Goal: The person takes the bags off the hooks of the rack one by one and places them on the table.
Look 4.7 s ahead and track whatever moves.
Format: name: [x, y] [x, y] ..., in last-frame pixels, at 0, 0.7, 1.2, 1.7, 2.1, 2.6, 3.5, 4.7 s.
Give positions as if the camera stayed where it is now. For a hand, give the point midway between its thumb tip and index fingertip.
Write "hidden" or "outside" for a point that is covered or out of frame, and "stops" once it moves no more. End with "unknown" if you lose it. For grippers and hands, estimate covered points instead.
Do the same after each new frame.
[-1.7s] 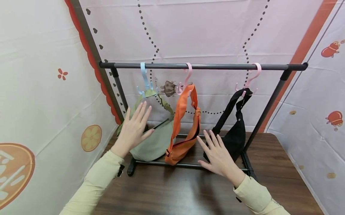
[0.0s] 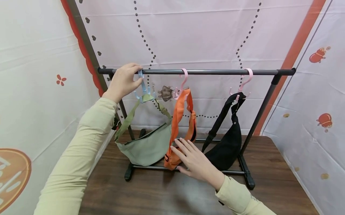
left hand: [140, 72] [139, 72] [138, 72] [139, 72] [139, 72] [140, 73] [140, 72] [129, 84]
right hand: [172, 158] [159, 128] [154, 112] [154, 100] [153, 99] [153, 99] [147, 87] [145, 90]

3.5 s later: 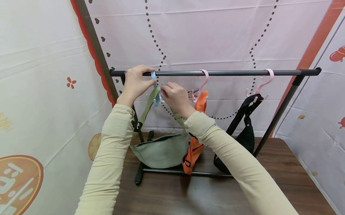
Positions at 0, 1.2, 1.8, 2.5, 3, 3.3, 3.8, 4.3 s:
light green shoulder bag: [161, 152] [163, 153] [164, 154] [165, 159] [160, 158] [154, 160] [142, 173] [141, 183]
left hand: [153, 74] [143, 86] [131, 156] [139, 165] [140, 173] [130, 174] [112, 181] [108, 184]
right hand: [160, 89] [159, 93] [157, 95] [155, 87] [161, 85] [168, 92] [168, 109] [169, 129]

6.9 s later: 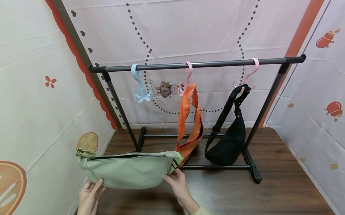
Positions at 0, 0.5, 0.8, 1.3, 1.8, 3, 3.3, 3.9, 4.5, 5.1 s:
light green shoulder bag: [131, 171] [126, 178] [123, 180] [124, 180] [128, 179] [145, 179] stops
right hand: [162, 171] [156, 178] [152, 179] [149, 179] [150, 181] [163, 181] [181, 175] [194, 168] [193, 170] [185, 173]

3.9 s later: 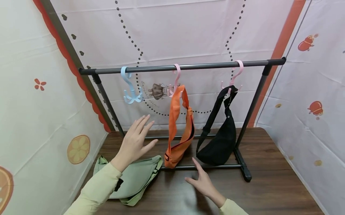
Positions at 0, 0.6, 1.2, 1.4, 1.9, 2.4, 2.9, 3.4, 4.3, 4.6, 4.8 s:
orange shoulder bag: [181, 148] [181, 148] [181, 148] [181, 148] [181, 148] [181, 148] [181, 148] [177, 149] [181, 144] [183, 140] [181, 142]
left hand: [153, 131] [170, 99] [176, 69] stops
right hand: [186, 168] [184, 170] [176, 173] [176, 176] [174, 166] [177, 130] [182, 105] [183, 88] [187, 81] [187, 77] [187, 76]

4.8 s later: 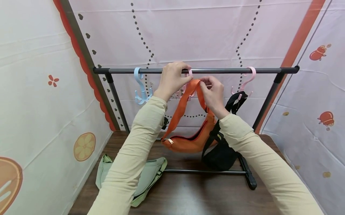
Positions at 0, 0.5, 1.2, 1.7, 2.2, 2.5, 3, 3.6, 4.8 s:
orange shoulder bag: [190, 145] [189, 148] [188, 158] [188, 159] [185, 157] [181, 163] [179, 166] [175, 167] [167, 184]
left hand: [189, 71] [189, 71] [189, 66] [171, 130] [159, 163] [162, 170] [157, 174] [146, 175] [129, 178]
right hand: [199, 80] [197, 80] [198, 85] [198, 86] [191, 85] [187, 88] [193, 89] [201, 101] [193, 149]

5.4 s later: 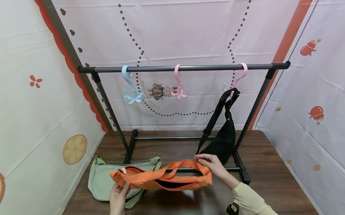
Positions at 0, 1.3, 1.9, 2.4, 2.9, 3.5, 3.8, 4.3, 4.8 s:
orange shoulder bag: [163, 182] [167, 186] [170, 190] [175, 185] stops
left hand: [124, 178] [132, 182] [135, 184] [145, 177] [148, 174] [146, 178] [145, 178] [141, 176] [150, 150]
right hand: [195, 158] [194, 179] [195, 184] [199, 177] [199, 175] [197, 177] [198, 177] [203, 177] [210, 182]

